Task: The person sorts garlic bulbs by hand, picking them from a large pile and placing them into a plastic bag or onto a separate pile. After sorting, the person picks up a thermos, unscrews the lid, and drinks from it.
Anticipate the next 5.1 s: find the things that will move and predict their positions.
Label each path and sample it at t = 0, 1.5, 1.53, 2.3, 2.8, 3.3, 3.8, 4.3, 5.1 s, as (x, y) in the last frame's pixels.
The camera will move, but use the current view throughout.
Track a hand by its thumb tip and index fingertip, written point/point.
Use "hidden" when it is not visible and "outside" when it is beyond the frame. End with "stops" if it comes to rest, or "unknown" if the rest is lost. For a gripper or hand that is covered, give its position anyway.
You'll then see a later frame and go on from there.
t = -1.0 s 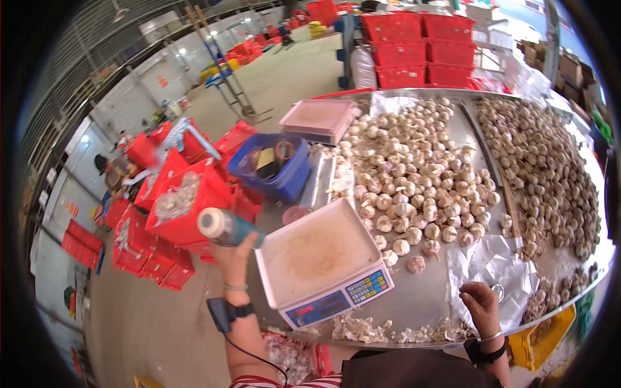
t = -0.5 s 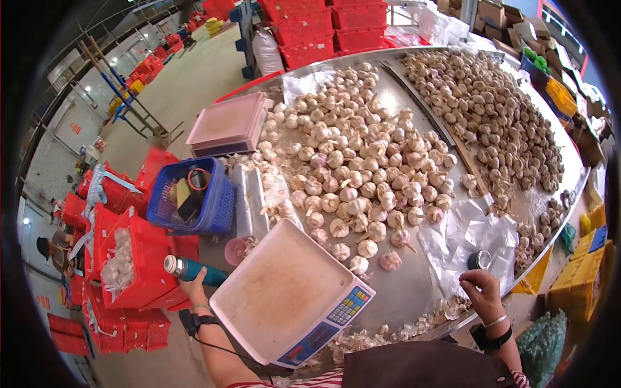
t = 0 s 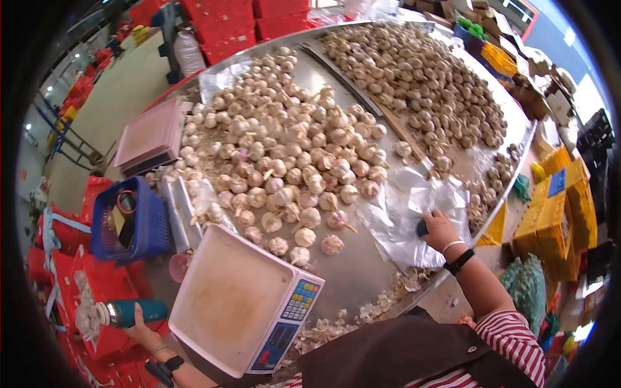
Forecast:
teal thermos: (133, 312) (456, 259) (452, 260) (418, 310) (342, 322) (326, 371) (164, 337) (150, 305) (151, 307)
teal and steel thermos lid: (424, 228) (502, 216) (499, 217) (483, 302) (360, 371) (325, 387) (121, 344) (127, 304) (133, 310)
left hand: (134, 306)/(122, 304) (458, 266)/(448, 237) (453, 259)/(443, 232) (431, 327)/(413, 284) (362, 329)/(321, 305) (344, 380)/(339, 323) (190, 340)/(160, 318) (153, 299)/(145, 296) (160, 317)/(146, 315)
right hand: (424, 237)/(422, 219) (490, 239)/(476, 200) (487, 237)/(473, 198) (469, 320)/(448, 261) (372, 370)/(349, 327) outside/(298, 358) (313, 339)/(277, 258) (453, 319)/(419, 295) unknown

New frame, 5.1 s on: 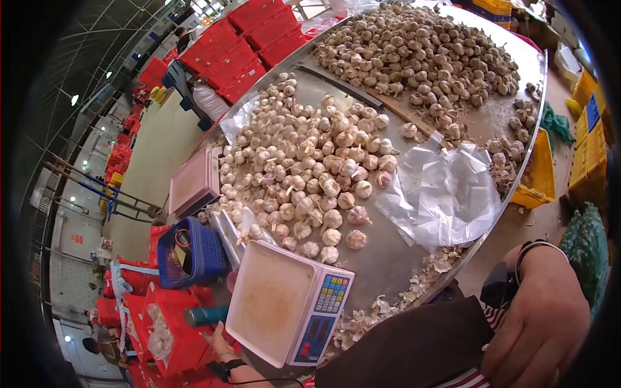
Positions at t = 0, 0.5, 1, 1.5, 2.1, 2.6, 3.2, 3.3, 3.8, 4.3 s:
handful of garlic bulbs: hidden hidden (503, 158) (502, 139) (498, 117) (509, 132) (500, 143) (516, 141) (507, 143) (392, 151)
white garlic bulb: hidden hidden hidden (532, 123) (517, 101) (516, 101) (516, 102) (523, 101) (504, 112) (393, 143)
left hand: (219, 323)/(208, 323) (335, 240)/(332, 235) (505, 164)/(500, 156) (492, 134)/(489, 135) (503, 118)/(497, 113) (518, 137)/(517, 137) (517, 155)/(510, 152) (520, 144)/(513, 145) (505, 128)/(490, 124) (390, 152)/(374, 139)

